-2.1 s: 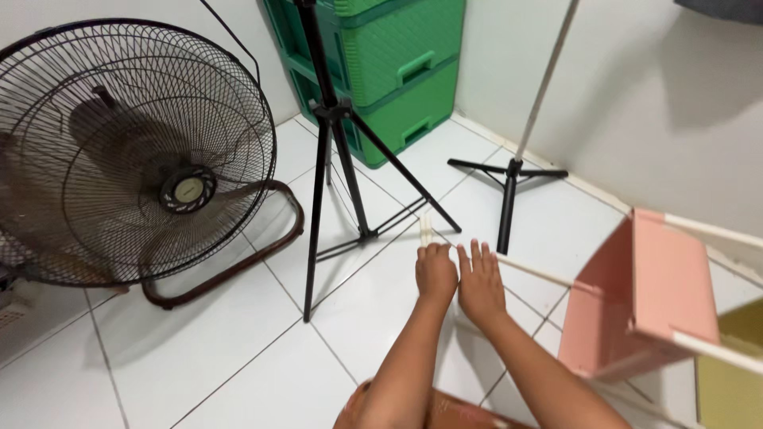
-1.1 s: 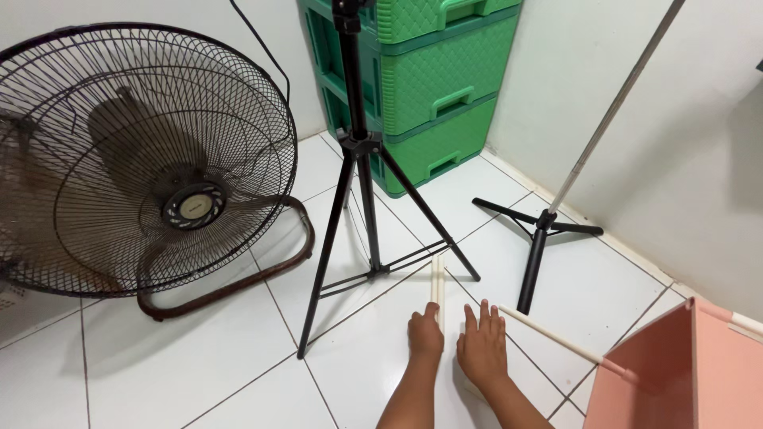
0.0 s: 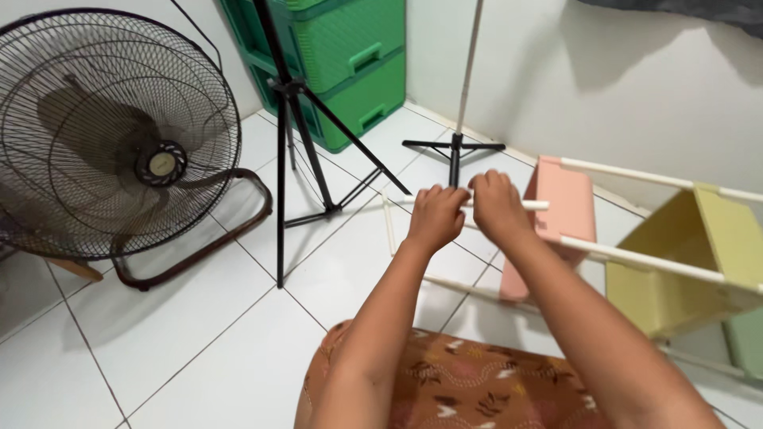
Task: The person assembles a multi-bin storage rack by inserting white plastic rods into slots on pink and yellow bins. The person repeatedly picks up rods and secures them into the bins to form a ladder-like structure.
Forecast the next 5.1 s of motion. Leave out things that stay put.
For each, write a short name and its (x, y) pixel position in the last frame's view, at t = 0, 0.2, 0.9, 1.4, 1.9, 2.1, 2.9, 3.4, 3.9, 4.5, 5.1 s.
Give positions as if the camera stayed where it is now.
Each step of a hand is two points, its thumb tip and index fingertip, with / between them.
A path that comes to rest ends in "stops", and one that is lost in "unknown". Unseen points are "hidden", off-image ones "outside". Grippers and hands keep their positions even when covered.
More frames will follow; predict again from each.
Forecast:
white plastic rod: (475, 204) (479, 202) (468, 213) (467, 217) (469, 219) (469, 216) (463, 222) (467, 219) (473, 217) (476, 223) (472, 226)
storage rack with pink, yellow and green bins: (650, 262) (665, 259) (665, 251) (663, 247) (664, 248) (664, 249) stops
left hand: (458, 208)/(465, 200) (489, 206)/(495, 192) (490, 222)/(492, 213) (489, 225)/(489, 220) (490, 228)/(490, 223) (489, 226)/(490, 223) (514, 235)/(514, 224) (515, 241)/(516, 229) (521, 243)/(518, 233) (527, 242)/(521, 234) (528, 228)/(514, 247)
right hand: (477, 193)/(474, 186) (526, 189)/(527, 183) (532, 232)/(531, 219) (527, 238)/(526, 223) (525, 245)/(526, 226) (524, 243)/(526, 226) (524, 244)/(526, 224) (524, 249)/(525, 225) (526, 253)/(532, 214) (525, 254)/(542, 201) (532, 252)/(543, 204)

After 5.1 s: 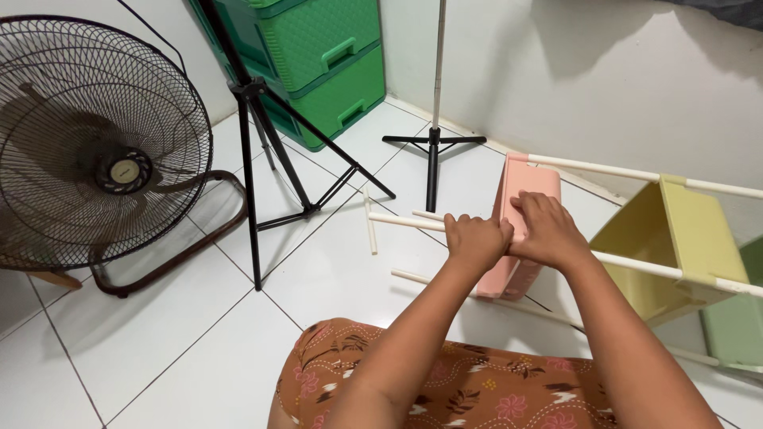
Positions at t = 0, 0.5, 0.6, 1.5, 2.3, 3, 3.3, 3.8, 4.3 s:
left hand: (501, 225)/(488, 244) (498, 234)/(488, 245) (498, 235)/(488, 246) (496, 236)/(488, 240) (507, 220)/(493, 230) (507, 228)/(492, 235) (506, 226)/(489, 235) (506, 224)/(487, 242) (488, 219)/(467, 235)

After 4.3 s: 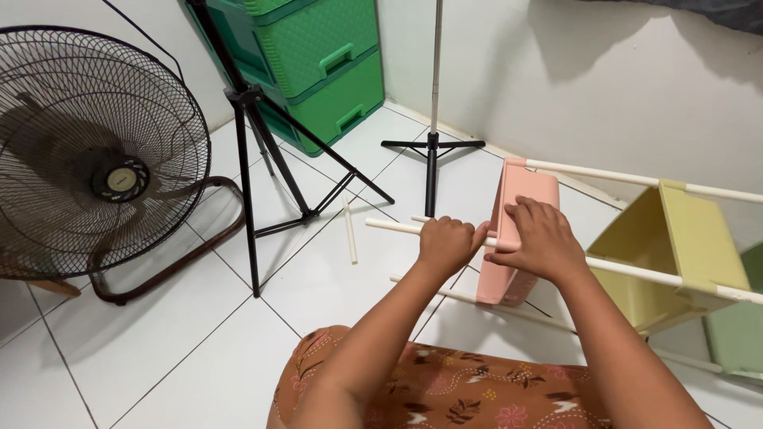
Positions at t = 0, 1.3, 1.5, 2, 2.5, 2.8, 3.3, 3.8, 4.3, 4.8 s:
left hand: (485, 225)/(464, 241) (509, 200)/(498, 214) (505, 212)/(497, 215) (503, 206)/(490, 216) (447, 225)/(428, 246) (448, 216)/(433, 238) (448, 225)/(436, 243) (452, 217)/(437, 237) (452, 225)/(444, 240) (454, 225)/(446, 239)
right hand: (489, 259)/(512, 206) (474, 254)/(487, 235) (473, 246)/(477, 239) (476, 250)/(476, 237) (495, 264)/(512, 201) (496, 263)/(513, 204) (496, 264)/(510, 204) (514, 265)/(528, 224) (565, 265)/(597, 274) (568, 257)/(591, 266)

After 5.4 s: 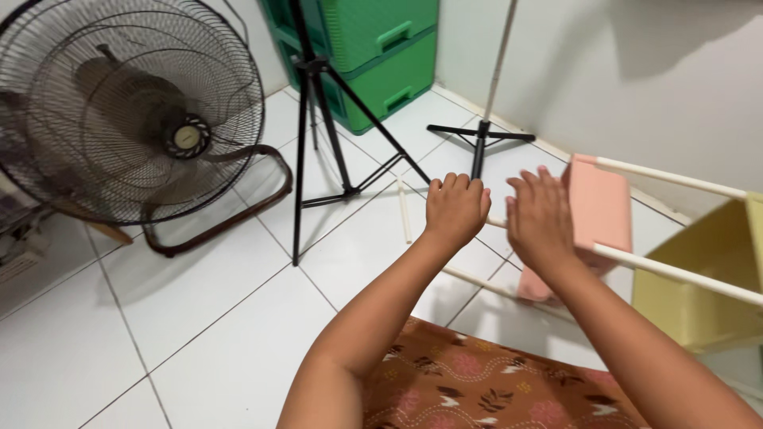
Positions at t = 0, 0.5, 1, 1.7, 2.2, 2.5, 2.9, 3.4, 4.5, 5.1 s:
white plastic rod: (404, 211) hidden hidden (402, 213) (396, 203) (390, 186) (407, 136) (494, 148) (479, 191) (485, 205)
storage rack with pink, yellow and green bins: (680, 274) (680, 274) (680, 274) (680, 274) (680, 274) (680, 274) (680, 274) (718, 311) (727, 327) (733, 324)
left hand: (486, 193)/(477, 194) (387, 182)/(385, 169) (369, 190)/(366, 177) (384, 237)/(386, 227) (394, 220)/(387, 216) (398, 208)/(388, 203) (411, 167)/(407, 166) (485, 170)/(481, 161) (510, 202)/(529, 188) (536, 212)/(542, 205)
right hand: (509, 201)/(513, 182) (397, 193)/(393, 164) (378, 198)/(375, 171) (404, 244)/(407, 221) (394, 238)/(405, 231) (390, 230)/(400, 225) (456, 193)/(452, 173) (559, 248)/(557, 223) (559, 214)/(561, 215) (560, 218)/(558, 209)

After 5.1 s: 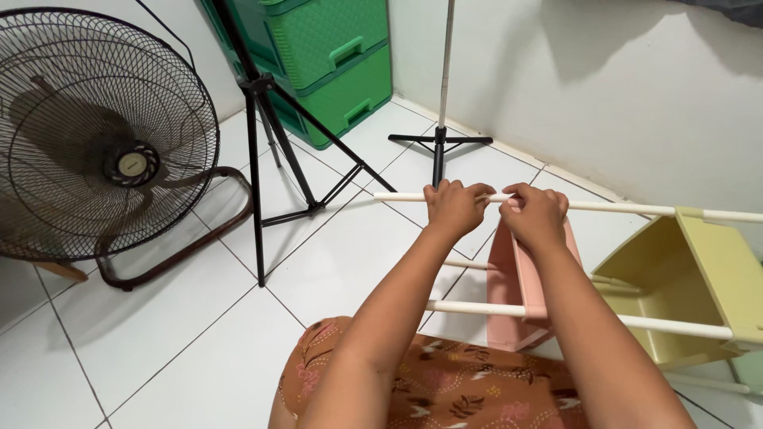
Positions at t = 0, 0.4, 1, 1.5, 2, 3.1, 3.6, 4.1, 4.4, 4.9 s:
left hand: (485, 201)/(491, 195) (486, 205)/(491, 199) (488, 206)/(495, 199) (487, 207)/(492, 198) (489, 204)/(489, 200) (402, 170)/(393, 175) (383, 185)/(387, 200) (388, 189)/(390, 197) (389, 195)/(391, 197) (391, 189)/(393, 201)
right hand: (507, 205)/(505, 197) (506, 207)/(503, 200) (506, 206)/(503, 201) (504, 206)/(503, 198) (504, 205)/(503, 200) (490, 208)/(498, 203) (492, 209)/(499, 204) (492, 210)/(492, 205) stops

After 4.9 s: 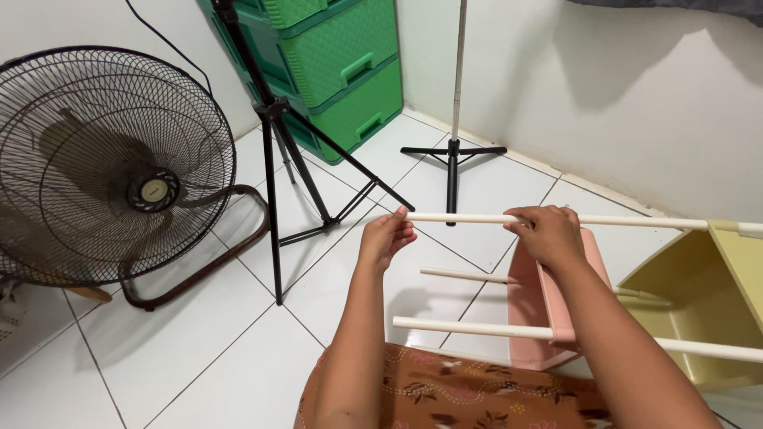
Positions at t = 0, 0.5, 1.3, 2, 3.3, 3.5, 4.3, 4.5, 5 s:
left hand: (404, 206)/(406, 219) (404, 206)/(407, 218) (405, 209)/(409, 222) (410, 224)/(404, 214) (453, 242)/(456, 210) (451, 243)/(456, 211) stops

